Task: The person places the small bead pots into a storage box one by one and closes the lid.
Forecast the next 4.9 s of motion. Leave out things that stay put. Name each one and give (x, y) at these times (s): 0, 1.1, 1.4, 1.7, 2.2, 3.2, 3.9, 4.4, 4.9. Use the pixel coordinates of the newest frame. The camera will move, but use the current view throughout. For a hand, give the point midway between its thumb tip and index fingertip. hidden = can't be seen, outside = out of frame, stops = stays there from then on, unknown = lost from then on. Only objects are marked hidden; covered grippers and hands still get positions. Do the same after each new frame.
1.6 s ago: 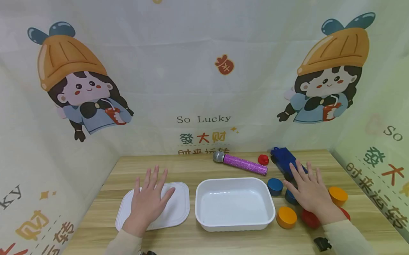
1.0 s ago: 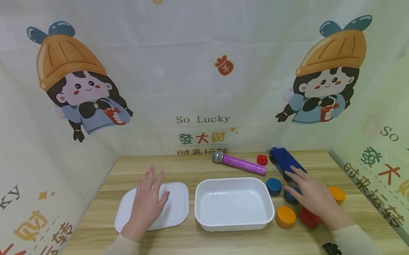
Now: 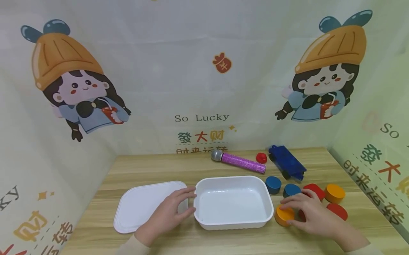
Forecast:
round orange bead pot: (284, 215) (269, 189) (247, 190) (230, 193) (214, 194) (206, 195) stops
right hand: (272, 209) (259, 186) (239, 187) (221, 190) (205, 190) (200, 192) (229, 192) (256, 191) (281, 196)

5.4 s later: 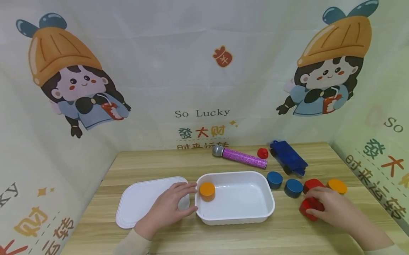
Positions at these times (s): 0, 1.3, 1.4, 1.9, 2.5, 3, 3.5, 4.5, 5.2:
square red bead pot: (311, 209) (311, 209) (309, 208) (291, 191) (250, 191) (224, 204) (213, 207) (208, 208) (208, 208)
right hand: (293, 201) (295, 203) (294, 202) (277, 188) (241, 191) (216, 200) (207, 204) (207, 203) (241, 192)

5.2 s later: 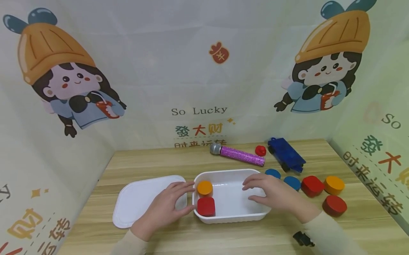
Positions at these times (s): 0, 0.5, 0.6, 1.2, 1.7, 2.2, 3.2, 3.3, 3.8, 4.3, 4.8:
round blue bead pot: (273, 174) (273, 174) (273, 174) (272, 177) (272, 177) (274, 174) (258, 178) (254, 180) (234, 194) (226, 204) (224, 206)
right hand: (239, 190) (258, 176) (260, 175) (261, 173) (261, 173) (263, 170) (249, 175) (244, 178) (226, 191) (219, 199) (218, 201)

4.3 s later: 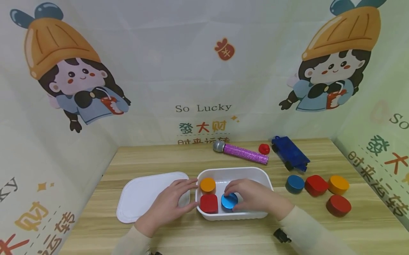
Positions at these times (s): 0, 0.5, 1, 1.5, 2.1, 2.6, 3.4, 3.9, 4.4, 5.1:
round blue bead pot: (295, 184) (295, 184) (295, 184) (295, 184) (295, 184) (296, 185) (289, 179) (272, 172) (243, 178) (228, 183)
right hand: (222, 197) (221, 199) (232, 190) (254, 177) (278, 174) (281, 179) (275, 175) (259, 170) (234, 176) (220, 181)

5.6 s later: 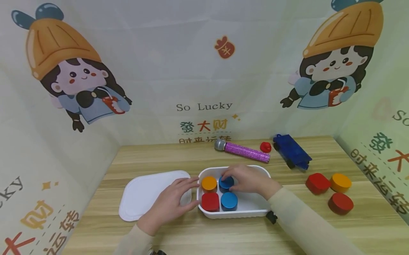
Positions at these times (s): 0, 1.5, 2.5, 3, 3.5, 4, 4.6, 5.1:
square red bead pot: (318, 183) hidden (318, 183) (318, 183) (311, 183) (290, 174) (256, 183) (250, 197)
right hand: (219, 182) (272, 175) (303, 178) (304, 180) (297, 179) (279, 173) (249, 181) (243, 193)

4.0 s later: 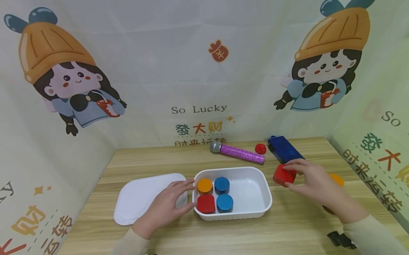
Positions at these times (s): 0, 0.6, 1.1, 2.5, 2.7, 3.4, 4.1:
square red bead pot: (284, 175) (251, 184) (245, 199) (242, 201) stops
round red bead pot: (328, 209) (328, 209) (328, 209) (328, 209) (328, 209) (328, 209) (333, 202)
right hand: (273, 174) (244, 183) (239, 195) (252, 187) (266, 185) (302, 191) (320, 200)

